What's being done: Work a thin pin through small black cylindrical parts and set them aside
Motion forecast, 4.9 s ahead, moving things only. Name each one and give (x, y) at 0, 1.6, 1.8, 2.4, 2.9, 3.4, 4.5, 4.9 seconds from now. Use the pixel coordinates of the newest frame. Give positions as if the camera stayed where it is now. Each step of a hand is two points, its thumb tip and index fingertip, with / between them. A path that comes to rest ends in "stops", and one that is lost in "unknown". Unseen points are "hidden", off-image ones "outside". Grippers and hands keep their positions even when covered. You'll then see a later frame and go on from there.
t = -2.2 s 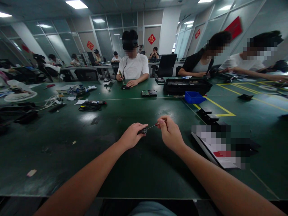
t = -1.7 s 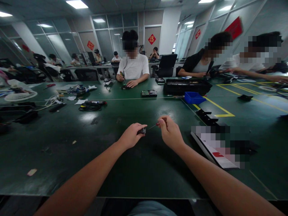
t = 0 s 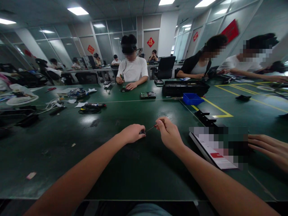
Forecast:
small black cylinder with silver rim: (141, 132) hidden hidden hidden (59, 122) (122, 121) (140, 129) (140, 129)
right hand: (158, 121)/(156, 124) (155, 123)/(153, 125) (155, 123)/(153, 126) (154, 123)/(152, 126) (154, 123)/(152, 126) (154, 124)/(152, 126) (161, 118)/(157, 119) (159, 119)/(156, 121)

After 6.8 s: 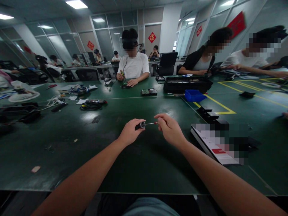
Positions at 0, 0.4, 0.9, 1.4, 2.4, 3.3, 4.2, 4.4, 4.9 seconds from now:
right hand: (159, 118)/(154, 119) (158, 118)/(155, 117) (159, 116)/(157, 118) (161, 115)/(158, 118) (162, 114)/(160, 116) (158, 117)/(158, 121) (163, 113)/(161, 118) (162, 114)/(161, 117) (159, 115)/(158, 118)

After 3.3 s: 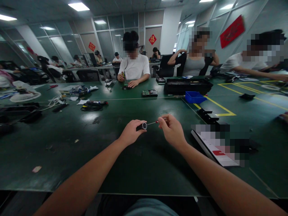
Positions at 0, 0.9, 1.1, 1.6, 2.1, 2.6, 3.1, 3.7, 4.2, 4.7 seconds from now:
small black cylinder with silver rim: (142, 127) (141, 125) (141, 126) (141, 126) (141, 127) (142, 125) (141, 127) (141, 128) (142, 129) (138, 122)
left hand: (145, 130)/(147, 122) (144, 129)/(147, 122) (143, 130)/(146, 122) (145, 129)/(147, 121) (145, 130)/(147, 122) (145, 128)/(147, 120) (144, 130)/(147, 123) (144, 131)/(147, 123) (144, 132)/(147, 124) (142, 124)/(142, 117)
right hand: (159, 118)/(159, 122) (164, 115)/(162, 119) (163, 115)/(161, 118) (160, 116)/(159, 120) (159, 118)/(156, 123) (163, 115)/(160, 118) (163, 115)/(160, 118) (161, 117)/(159, 120) (159, 119)/(157, 121) (161, 117)/(160, 119)

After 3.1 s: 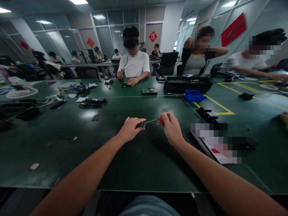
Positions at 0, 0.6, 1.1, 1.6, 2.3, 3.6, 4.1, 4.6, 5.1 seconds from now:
small black cylinder with silver rim: (141, 125) (140, 126) (141, 127) (138, 120) (145, 126) hidden hidden (31, 127) (93, 113)
left hand: (144, 128)/(146, 121) (144, 129)/(146, 121) (143, 130)/(146, 122) (141, 122)/(141, 115) (149, 129)/(147, 127) unknown

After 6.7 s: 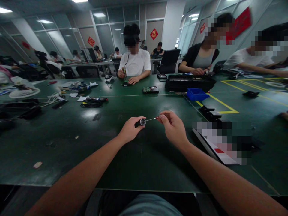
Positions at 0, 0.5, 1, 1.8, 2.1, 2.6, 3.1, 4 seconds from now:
right hand: (161, 115)/(159, 114) (156, 117)/(161, 126) (156, 121)/(155, 119) (159, 118)/(156, 116) (161, 113)/(158, 115) (164, 112)/(161, 115) (158, 114)/(159, 121) (159, 118)/(155, 119)

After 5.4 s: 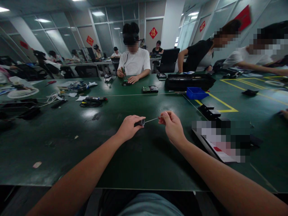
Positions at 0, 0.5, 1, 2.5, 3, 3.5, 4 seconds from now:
small black cylinder with silver rim: (140, 123) (140, 122) (140, 123) (140, 124) (140, 123) (134, 117) (145, 131)
small round metal end cap: (143, 122) (143, 122) (144, 123) (142, 124) (144, 124) (146, 131) hidden
left hand: (142, 126)/(146, 118) (143, 126)/(145, 118) (144, 127)/(146, 118) (142, 127)/(145, 119) (142, 127)/(145, 119) (139, 117)/(138, 113) (149, 134)/(148, 131)

